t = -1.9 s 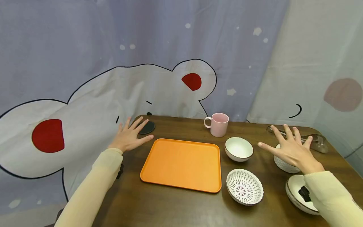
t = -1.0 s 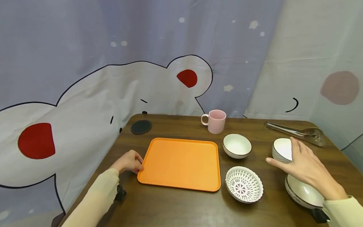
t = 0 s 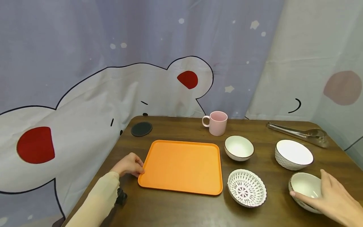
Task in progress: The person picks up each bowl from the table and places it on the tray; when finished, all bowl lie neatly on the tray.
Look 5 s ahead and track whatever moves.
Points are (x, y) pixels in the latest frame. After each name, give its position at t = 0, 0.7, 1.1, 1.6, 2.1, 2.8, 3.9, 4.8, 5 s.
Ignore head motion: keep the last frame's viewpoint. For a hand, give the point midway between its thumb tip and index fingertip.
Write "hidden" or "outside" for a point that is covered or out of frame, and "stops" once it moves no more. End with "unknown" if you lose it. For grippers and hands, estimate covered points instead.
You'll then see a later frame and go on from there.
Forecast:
cream bowl with brown rim: (308, 192) (309, 191) (308, 190) (307, 189) (305, 182) (289, 167) (267, 154) (245, 144) (241, 142)
right hand: (305, 176) (305, 185) (304, 186) (304, 184) (302, 178) (285, 165) (263, 152) (242, 144) (239, 142)

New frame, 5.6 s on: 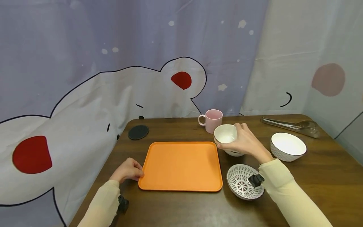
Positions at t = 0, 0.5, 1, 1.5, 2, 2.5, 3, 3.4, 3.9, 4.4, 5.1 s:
cream bowl with brown rim: (226, 136) (219, 133) (208, 133) (198, 132) (190, 134) (183, 135) (175, 139) (170, 141) (165, 145) stops
right hand: (224, 135) (216, 134) (205, 133) (196, 130) (189, 132) (182, 135) (174, 138) (170, 139) (165, 142) (163, 139) (172, 135)

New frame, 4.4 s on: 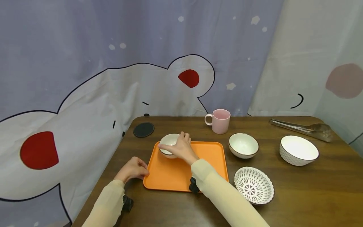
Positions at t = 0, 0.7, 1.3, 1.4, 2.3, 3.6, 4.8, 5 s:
right hand: (169, 139) (178, 135) (186, 138) (187, 138) (206, 132) (228, 133) (247, 135) (250, 136)

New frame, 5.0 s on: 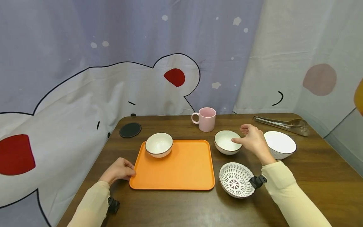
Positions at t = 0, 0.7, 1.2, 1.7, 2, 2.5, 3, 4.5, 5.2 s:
right hand: (234, 132) (243, 132) (250, 134) (258, 133) (263, 134) (274, 134) (280, 141) (275, 143) (274, 139)

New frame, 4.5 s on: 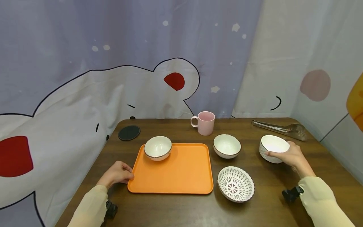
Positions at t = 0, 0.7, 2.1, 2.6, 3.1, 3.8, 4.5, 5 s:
white textured bowl with dark rim: (275, 149) (274, 145) (255, 138) (243, 138) (234, 139) (223, 139) (212, 140) (204, 141)
right hand: (273, 147) (272, 143) (255, 135) (242, 136) (233, 137) (223, 137) (212, 138) (204, 139)

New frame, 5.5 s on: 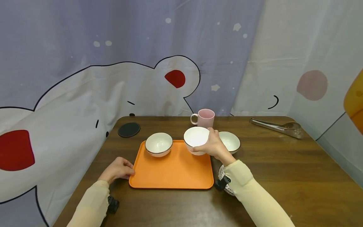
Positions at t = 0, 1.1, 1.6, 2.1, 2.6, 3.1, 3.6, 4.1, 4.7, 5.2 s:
white textured bowl with dark rim: (197, 141) (191, 145) stops
right hand: (197, 139) (191, 144) (194, 142) (197, 136) (199, 140) (204, 142) (210, 143) (219, 149) (228, 159) (235, 170)

